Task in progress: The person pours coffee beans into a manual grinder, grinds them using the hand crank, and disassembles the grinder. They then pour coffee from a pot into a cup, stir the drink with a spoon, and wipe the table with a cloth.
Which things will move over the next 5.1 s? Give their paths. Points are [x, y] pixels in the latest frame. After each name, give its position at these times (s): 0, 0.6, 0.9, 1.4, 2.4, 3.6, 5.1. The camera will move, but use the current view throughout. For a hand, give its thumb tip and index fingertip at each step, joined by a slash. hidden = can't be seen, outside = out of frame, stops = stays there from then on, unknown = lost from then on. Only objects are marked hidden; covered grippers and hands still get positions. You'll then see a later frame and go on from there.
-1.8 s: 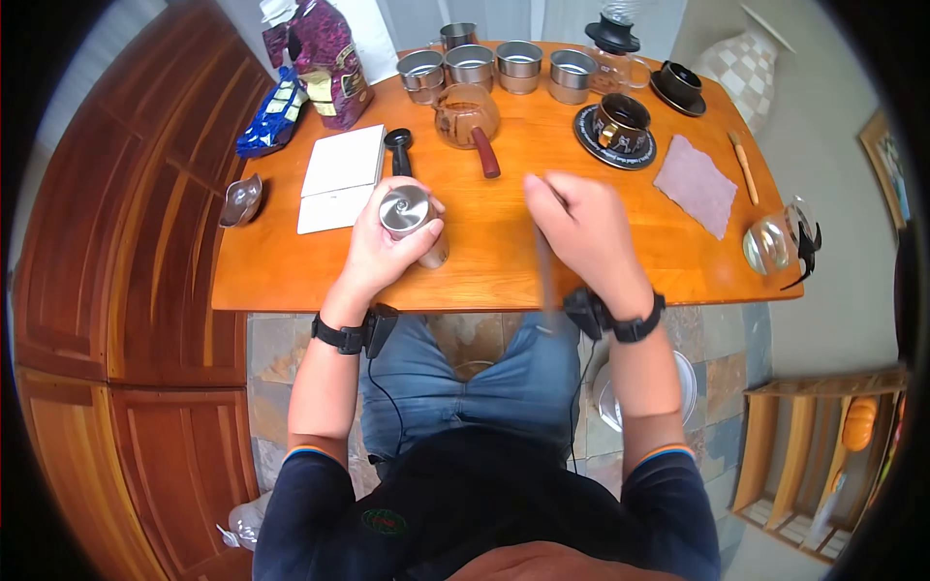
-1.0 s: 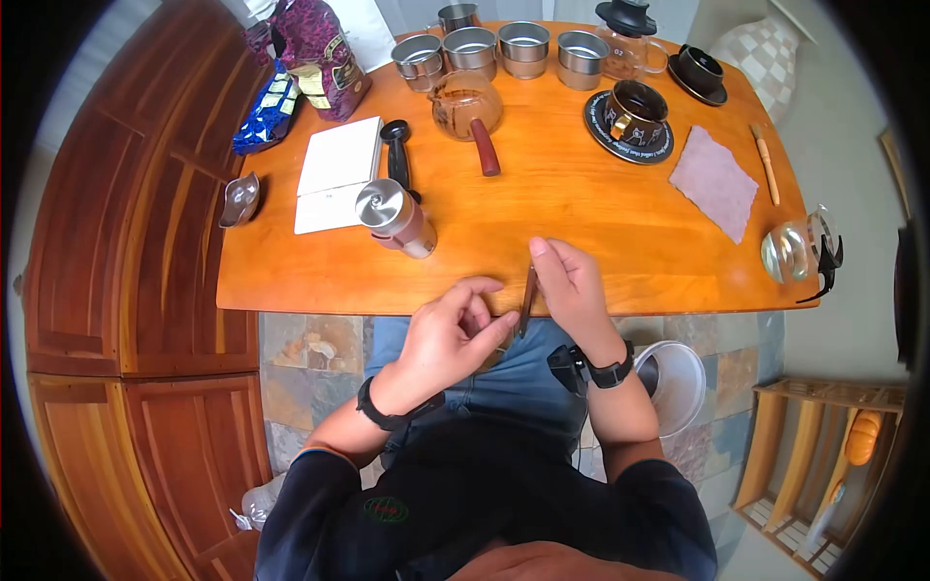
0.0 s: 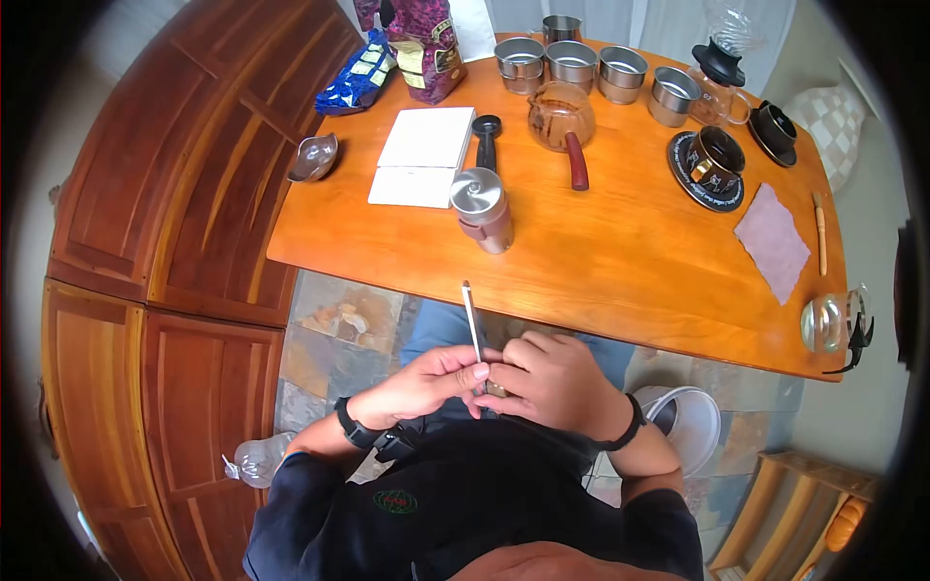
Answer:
steel coffee grinder body with brown grip: [481, 203] [481, 203] [481, 203] [481, 203] [481, 203] [481, 203] [461, 231]
steel grinder catch cup: [494, 237] [494, 237] [494, 237] [494, 237] [494, 237] [494, 237] [507, 271]
metal grinder crank handle: [474, 331] [334, 207] [344, 183] stops
small brown dish: [312, 157] [312, 157] [312, 157] [312, 157] [349, 130] [419, 123] [413, 126]
left hand: [484, 365]/[511, 363] [333, 218]/[349, 230] [341, 191]/[342, 206] [346, 183]/[335, 200] [350, 160]/[341, 153] [400, 155]/[394, 145] [486, 236]/[468, 192]
right hand: [488, 402]/[499, 377] [596, 288]/[601, 286] [596, 290]/[599, 291] [595, 290]/[598, 291] [596, 291]/[599, 290] [598, 289]/[599, 288] [551, 302]/[569, 266]

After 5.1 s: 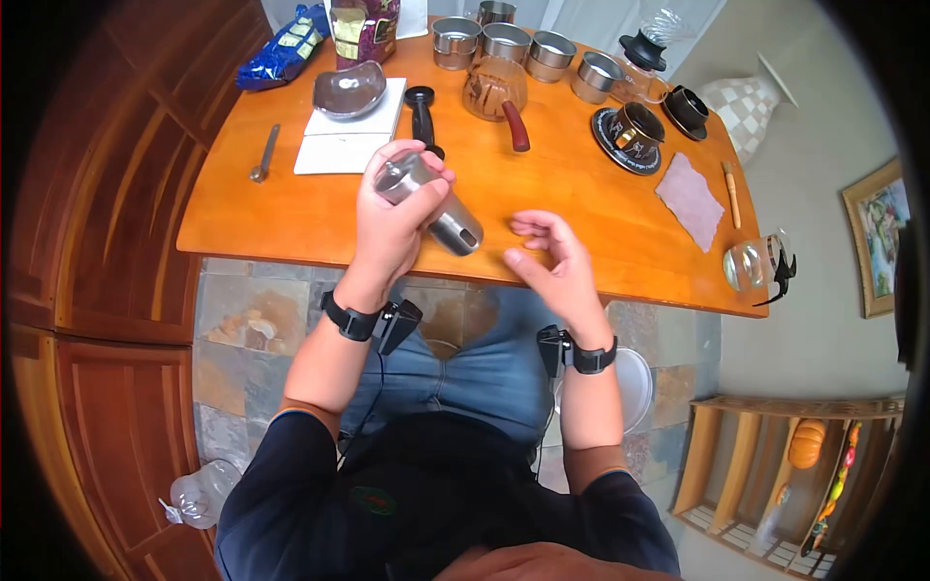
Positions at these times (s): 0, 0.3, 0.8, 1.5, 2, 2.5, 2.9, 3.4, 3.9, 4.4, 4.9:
steel coffee grinder body with brown grip: [413, 186] [408, 261] [400, 386] [405, 345] [440, 359] [454, 350] [463, 402] [440, 398] [399, 367] [409, 362] [427, 375]
steel grinder catch cup: [455, 229] [438, 323] [412, 445] hidden hidden hidden hidden hidden hidden hidden hidden
left hand: [445, 187]/[424, 144] [417, 289]/[417, 231] [379, 432]/[409, 390] [416, 376]/[424, 331] [463, 379]/[461, 338] [480, 367]/[472, 325] [459, 444]/[486, 402] [434, 442]/[452, 399] [414, 408]/[415, 360] [435, 391]/[428, 345] [434, 422]/[457, 374]
right hand: [505, 255]/[519, 220] [430, 367]/[412, 307] [407, 449]/[368, 424] [397, 401]/[385, 344] [423, 403]/[423, 350] [447, 400]/[442, 366] [475, 463]/[450, 449] [427, 454]/[411, 429] [404, 424]/[381, 372] [413, 409]/[400, 369] [435, 459]/[415, 445]

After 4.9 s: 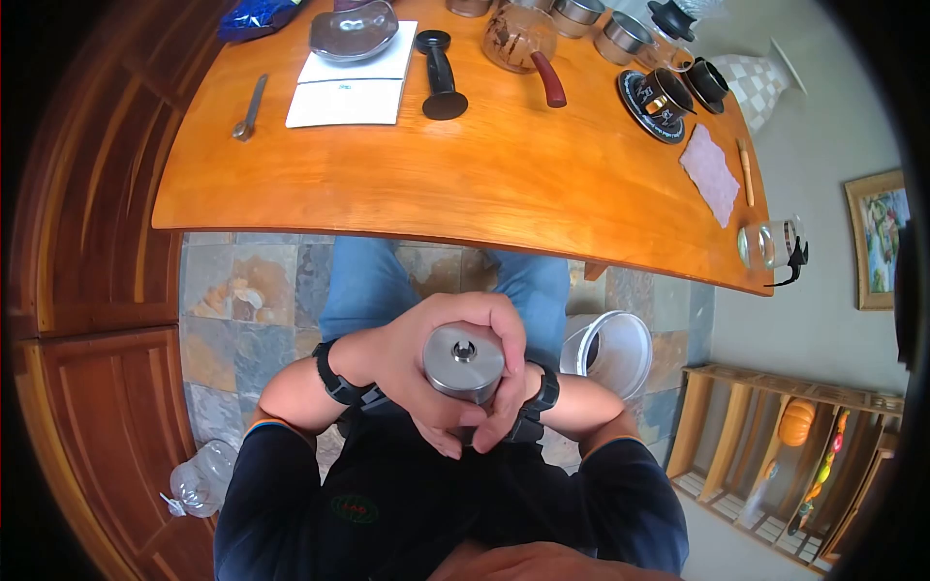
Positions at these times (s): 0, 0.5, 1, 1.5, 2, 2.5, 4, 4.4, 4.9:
steel coffee grinder body with brown grip: [464, 365] [460, 369] [456, 315] [479, 367] [459, 365] [452, 352] [486, 326] [472, 339] [466, 333]
left hand: [484, 425]/[514, 370] [479, 423]/[505, 368] [498, 335]/[488, 291] [497, 431]/[531, 370] [476, 431]/[498, 372] [481, 395]/[493, 344] [504, 380]/[533, 311] [494, 393]/[518, 337] [505, 347]/[510, 306]
right hand: [474, 456]/[449, 442] [436, 433]/[412, 358] [431, 360]/[442, 302] [518, 436]/[466, 433] [448, 451]/[444, 437] [436, 409]/[424, 349] [490, 413]/[448, 377] [452, 420]/[422, 366] [435, 367]/[443, 297]

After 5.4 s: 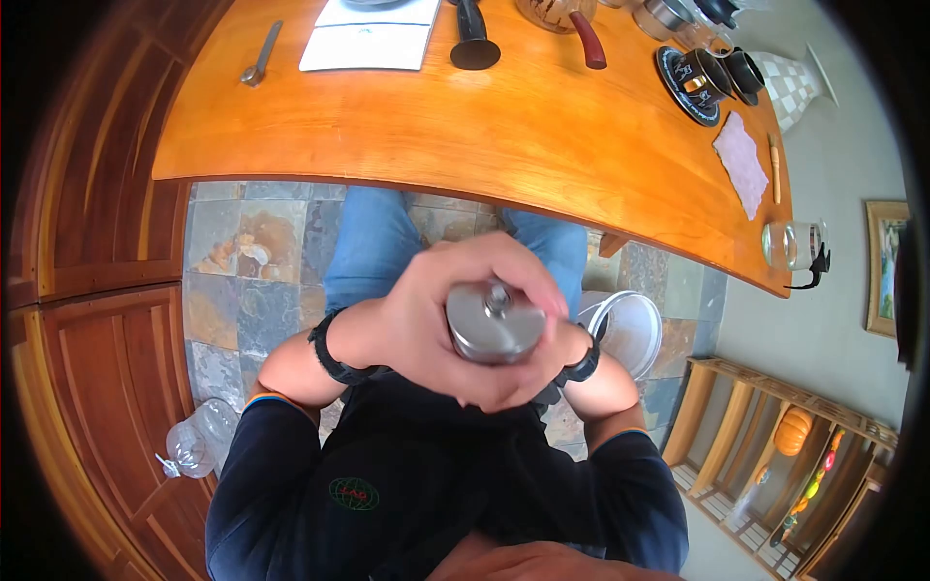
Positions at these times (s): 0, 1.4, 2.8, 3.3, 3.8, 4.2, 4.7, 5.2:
steel coffee grinder body with brown grip: [494, 322] [381, 137] [308, 104] [300, 107] stops
steel grinder catch cup: hidden [543, 259] [664, 44] outside outside outside outside outside
left hand: [529, 356]/[545, 293] [365, 97]/[373, 70] [275, 83]/[297, 62] [272, 84]/[296, 64] [269, 88]/[300, 62] stops
right hand: [477, 399]/[438, 319] [482, 270]/[525, 224] [642, 63]/[656, 12] outside outside outside outside [626, 0]/outside

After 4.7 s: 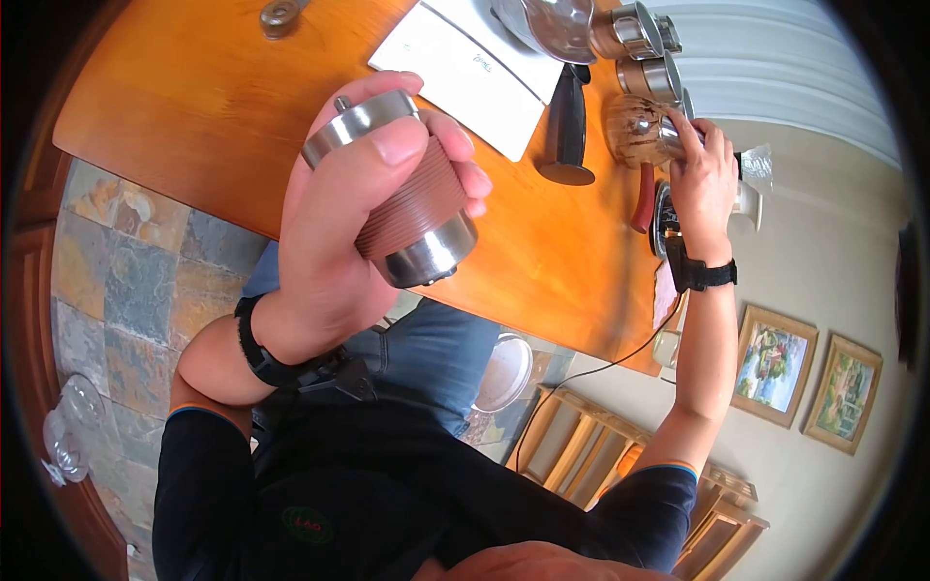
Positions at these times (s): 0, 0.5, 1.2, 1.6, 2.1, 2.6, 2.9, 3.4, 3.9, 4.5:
steel coffee grinder body with brown grip: [398, 193] [398, 193] [400, 191] [410, 183] [426, 193] [577, 360] [651, 410] [656, 369] [616, 301] [629, 301]
steel grinder catch cup: [677, 137] [680, 143] [701, 144] [727, 200] [578, 300] [564, 324] [573, 325] [583, 333] [598, 338] [606, 341]
left hand: [374, 117]/[424, 78] [372, 121]/[424, 79] [375, 120]/[425, 79] [394, 115]/[428, 83] [442, 130]/[442, 99] [610, 364]/[610, 265] [660, 408]/[687, 359] [664, 371]/[686, 311] [652, 288]/[648, 233] [664, 275]/[660, 246]
right hand: [684, 159]/[675, 111] [689, 166]/[680, 119] [704, 162]/[706, 118] [707, 204]/[740, 181] [538, 323]/[590, 270] [528, 340]/[584, 298] [535, 346]/[592, 294] [550, 351]/[608, 298] [563, 367]/[611, 299] [584, 356]/[623, 302]

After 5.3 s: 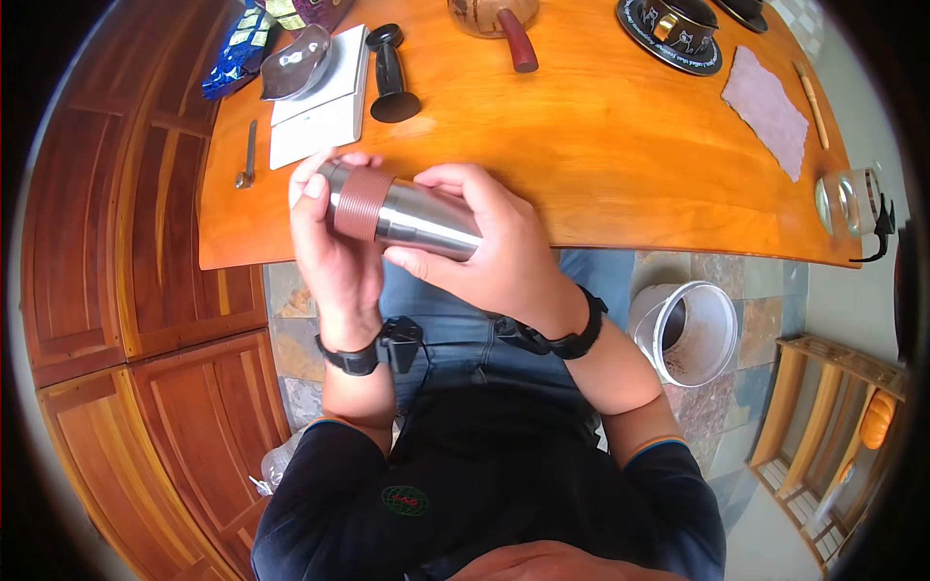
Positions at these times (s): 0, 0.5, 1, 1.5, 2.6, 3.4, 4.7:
steel coffee grinder body with brown grip: [357, 202] [358, 215] [372, 206] [388, 200] [366, 220] [361, 237] [192, 152]
steel grinder catch cup: [433, 225] [431, 237] [442, 224] [454, 203] [422, 237] [418, 239] [225, 155]
left hand: [302, 177]/[333, 151] [305, 181]/[317, 165] [309, 176]/[328, 151] [318, 175]/[338, 162] [309, 188]/[322, 172] [304, 222]/[301, 206] [181, 120]/[168, 129]
right hand: [400, 255]/[426, 179] [401, 261]/[417, 190] [391, 265]/[424, 178] [399, 276]/[424, 178] [407, 225]/[419, 197] [421, 199]/[423, 206] [423, 220]/[437, 211]

